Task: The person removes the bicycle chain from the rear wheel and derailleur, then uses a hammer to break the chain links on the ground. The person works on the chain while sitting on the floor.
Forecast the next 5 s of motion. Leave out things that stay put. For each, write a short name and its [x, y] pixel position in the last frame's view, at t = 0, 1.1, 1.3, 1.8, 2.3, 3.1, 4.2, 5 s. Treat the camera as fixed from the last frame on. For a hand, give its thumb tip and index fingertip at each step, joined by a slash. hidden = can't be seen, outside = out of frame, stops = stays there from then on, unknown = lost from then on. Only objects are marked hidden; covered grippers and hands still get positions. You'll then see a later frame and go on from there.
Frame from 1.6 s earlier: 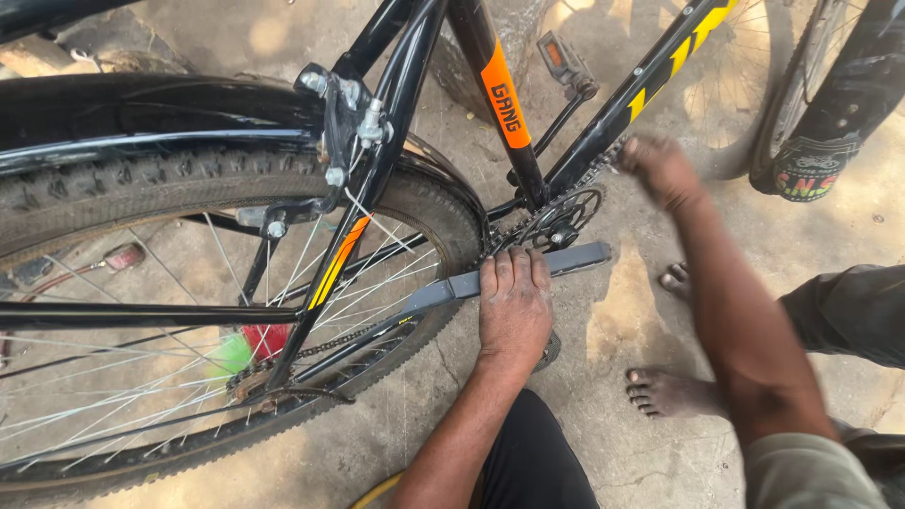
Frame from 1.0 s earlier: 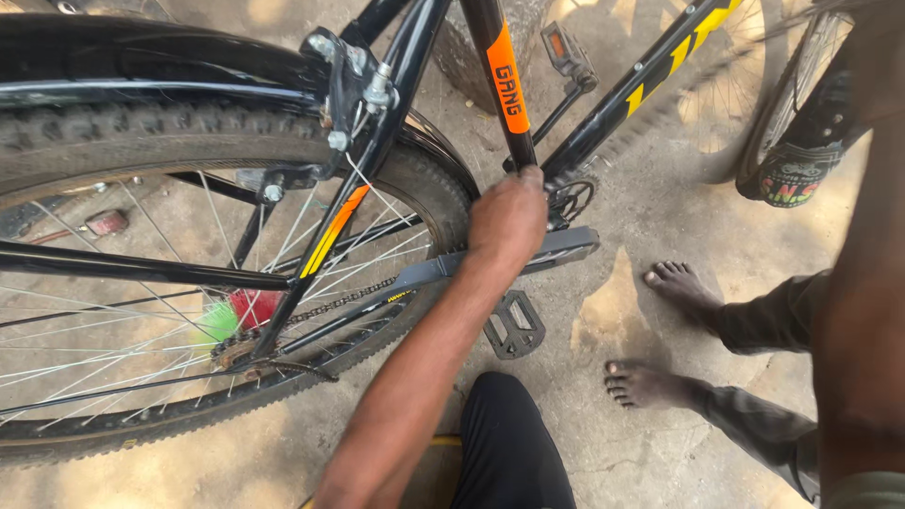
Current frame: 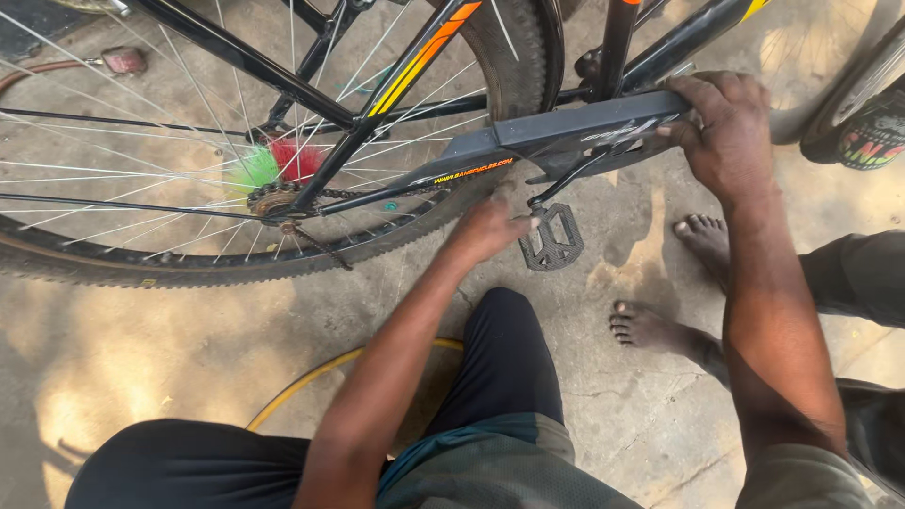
black bicycle with orange and yellow decals: [467, 99] [443, 91] stops
bicycle chain: [332, 192] [353, 210] [358, 208] [438, 215] [357, 153] [303, 159] [314, 160] [329, 163]
left hand: [543, 220]/[513, 175] [554, 180]/[565, 185] [557, 178]/[560, 182] [406, 203]/[363, 222] [207, 250]/[209, 250] [48, 199]/[48, 192] [188, 280]/[172, 275] [292, 202]/[257, 175]
right hand: [665, 134]/[681, 88] [553, 177]/[532, 175] [537, 186]/[518, 183] [488, 189]/[473, 191] [485, 169]/[474, 175] [487, 186]/[479, 192] [482, 184]/[474, 190] [473, 181]/[461, 189]

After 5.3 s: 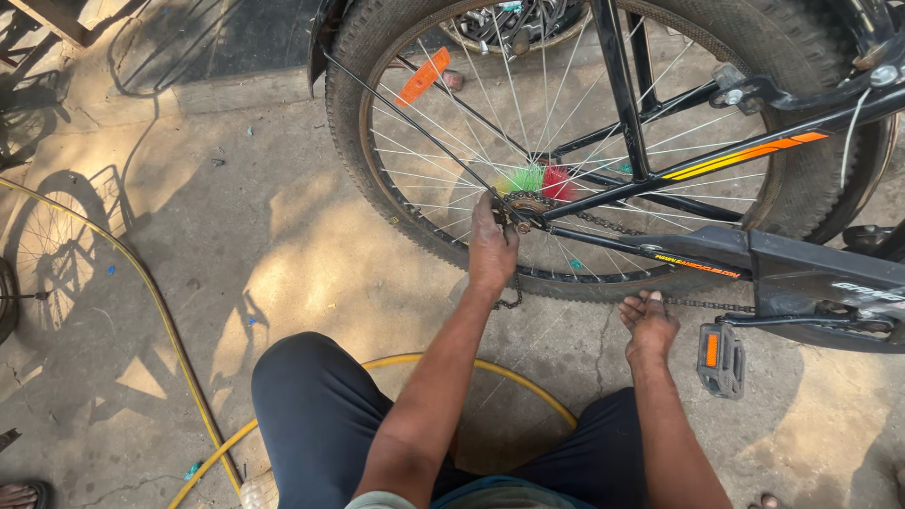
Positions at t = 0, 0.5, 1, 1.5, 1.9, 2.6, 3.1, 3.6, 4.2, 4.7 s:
black bicycle with orange and yellow decals: [700, 184] [700, 184] [700, 184] [700, 184] [700, 184] [700, 184] [700, 184] [721, 178] [747, 134] [808, 141]
bicycle chain: [537, 201] [540, 201] [538, 202] [533, 204] [559, 268] [579, 285] [518, 227] stops
left hand: [507, 228]/[488, 190] [480, 178]/[485, 159] [479, 184]/[482, 166] [508, 238]/[499, 233] [625, 313]/[623, 312] [623, 301]/[628, 302] [516, 304]/[507, 290] [594, 228]/[609, 226] [580, 160]/[608, 153] [572, 179]/[597, 174]
right hand: [658, 287]/[641, 287] [655, 289]/[639, 290] [656, 294]/[640, 296] [657, 291]/[642, 291] [659, 298]/[651, 295] [668, 315]/[656, 311] [634, 325]/[642, 271] [673, 198]/[718, 171] [675, 213]/[705, 178] [654, 224]/[687, 196]

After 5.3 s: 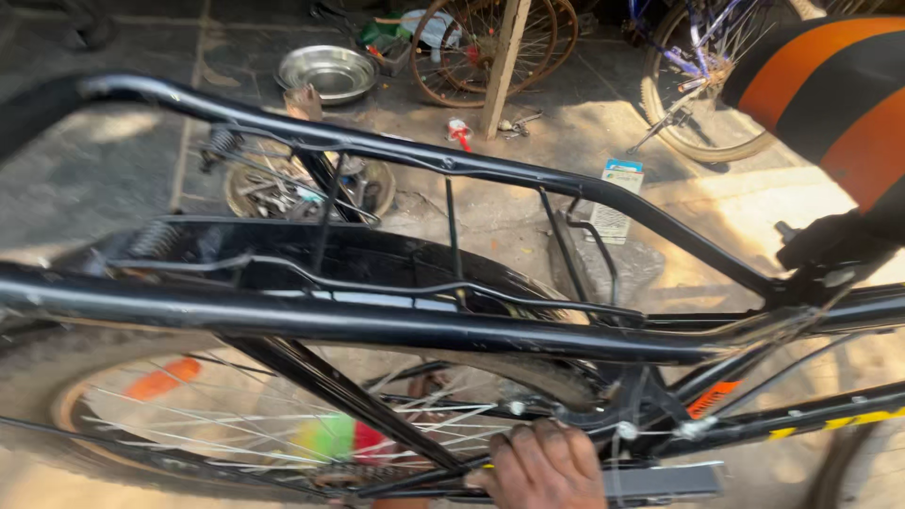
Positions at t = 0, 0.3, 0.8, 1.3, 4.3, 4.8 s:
black bicycle with orange and yellow decals: [566, 382] [565, 398] [547, 384] [559, 383] [494, 320] [492, 307]
left hand: [415, 374]/[438, 363] [390, 366]/[413, 353] [407, 419]/[423, 410] [201, 492]/[198, 489] unknown
right hand: [469, 474]/[499, 441] [476, 466]/[503, 441] [471, 438]/[490, 407] [467, 449]/[499, 404] [390, 474]/[377, 507] [374, 485]/[369, 505]

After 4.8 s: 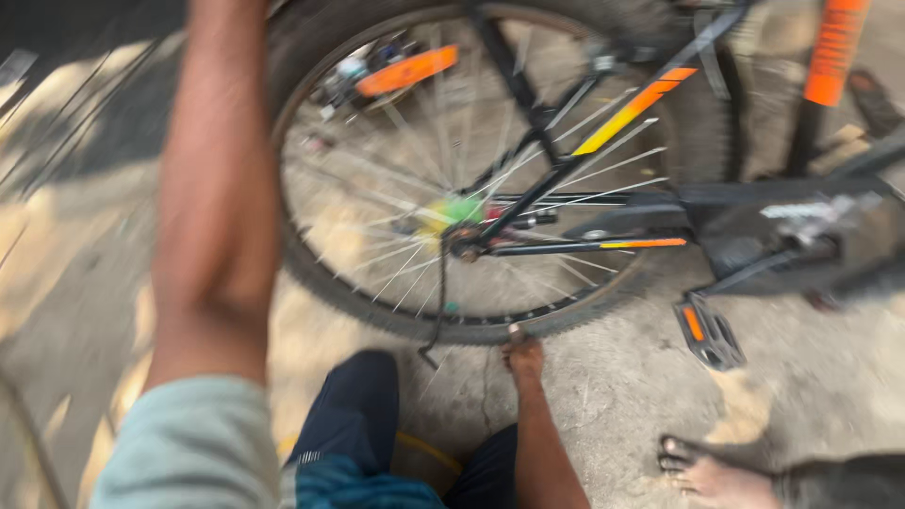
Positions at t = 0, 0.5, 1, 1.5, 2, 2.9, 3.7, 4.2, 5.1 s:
black bicycle with orange and yellow decals: [622, 148] [620, 163] [579, 185] [605, 195] [598, 198] [627, 146] [436, 237] stops
right hand: [505, 321]/[503, 337] [533, 328]/[545, 335] [579, 338]/[612, 346] [585, 370]/[622, 393] [579, 383]/[615, 406] [603, 346]/[636, 372] [398, 326]/[393, 302] [405, 148]/[422, 121] [362, 144]/[370, 122]

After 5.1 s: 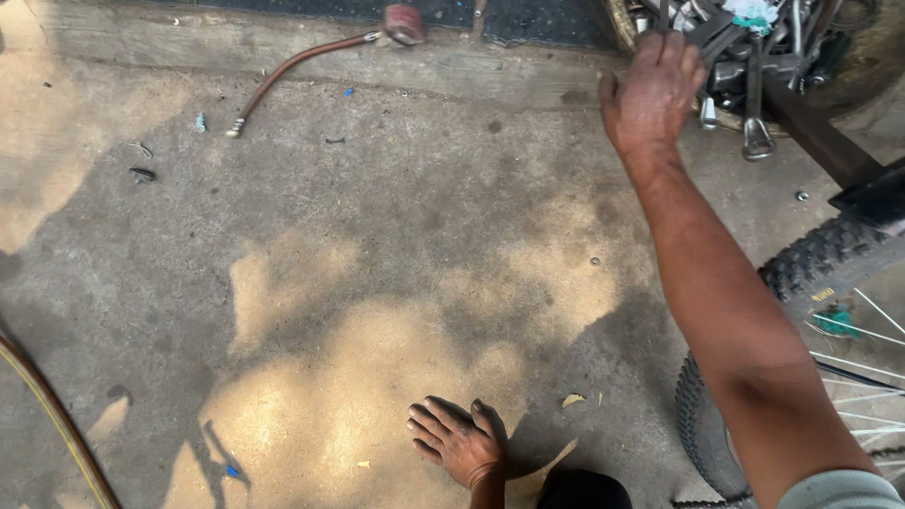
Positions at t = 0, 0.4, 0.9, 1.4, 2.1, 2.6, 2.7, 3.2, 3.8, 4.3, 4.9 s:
round basin of wrenches: [756, 28] [761, 12] [676, 92] [555, 251] [528, 285] stops
hammer with dark handle: [803, 124] [803, 124] [803, 124] [803, 124] [650, 333] [680, 389] [706, 466] outside outside stops
left hand: [473, 399]/[419, 398] [473, 392]/[420, 389] [466, 392]/[414, 389] [466, 382]/[418, 380] [462, 389]/[419, 371] [462, 387]/[418, 370] [463, 389]/[419, 370] [457, 384]/[414, 366] [452, 392]/[412, 369] [458, 383]/[415, 372] [453, 402]/[411, 378]
right hand: [607, 79]/[645, 50] [685, 105]/[702, 87] [576, 193]/[582, 203] [524, 363]/[523, 359] [643, 330]/[653, 322] [691, 361]/[690, 353] [713, 459]/[736, 441] outside [612, 251]/[619, 235] [640, 473]/[657, 461] [537, 305]/[577, 272]

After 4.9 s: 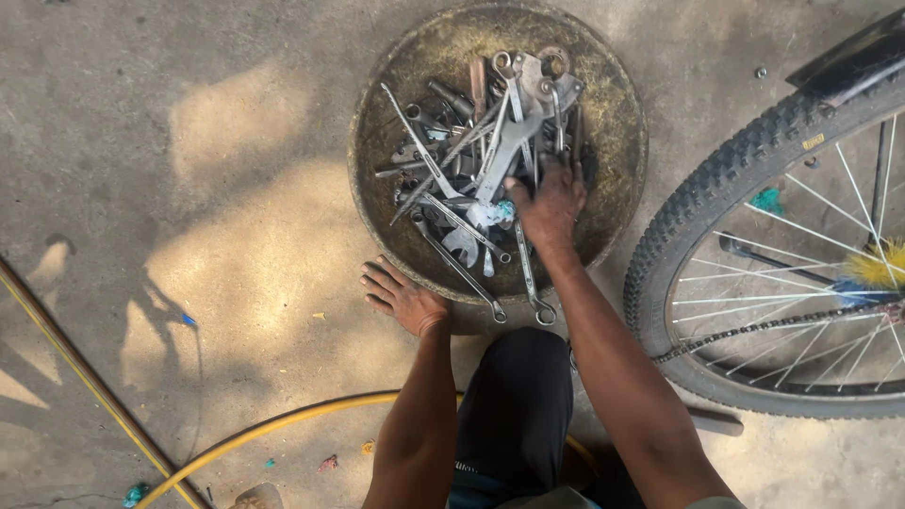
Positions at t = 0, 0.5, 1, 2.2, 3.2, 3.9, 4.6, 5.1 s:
small metal punch: hidden hidden hidden hidden hidden [565, 190] [594, 355] [661, 402]
left hand: [416, 285]/[374, 258] [414, 286]/[371, 261] [422, 271]/[375, 259] [417, 289]/[374, 258] [421, 289]/[379, 257] [421, 287]/[380, 257] [410, 256]/[365, 237] [397, 168]/[346, 162]
right hand: [505, 187]/[549, 155] [520, 220]/[523, 203] [553, 234]/[551, 231] [546, 185]/[543, 188] [551, 182]/[553, 181] [555, 190]/[563, 186] [607, 355]/[607, 346] [676, 407]/[675, 400]

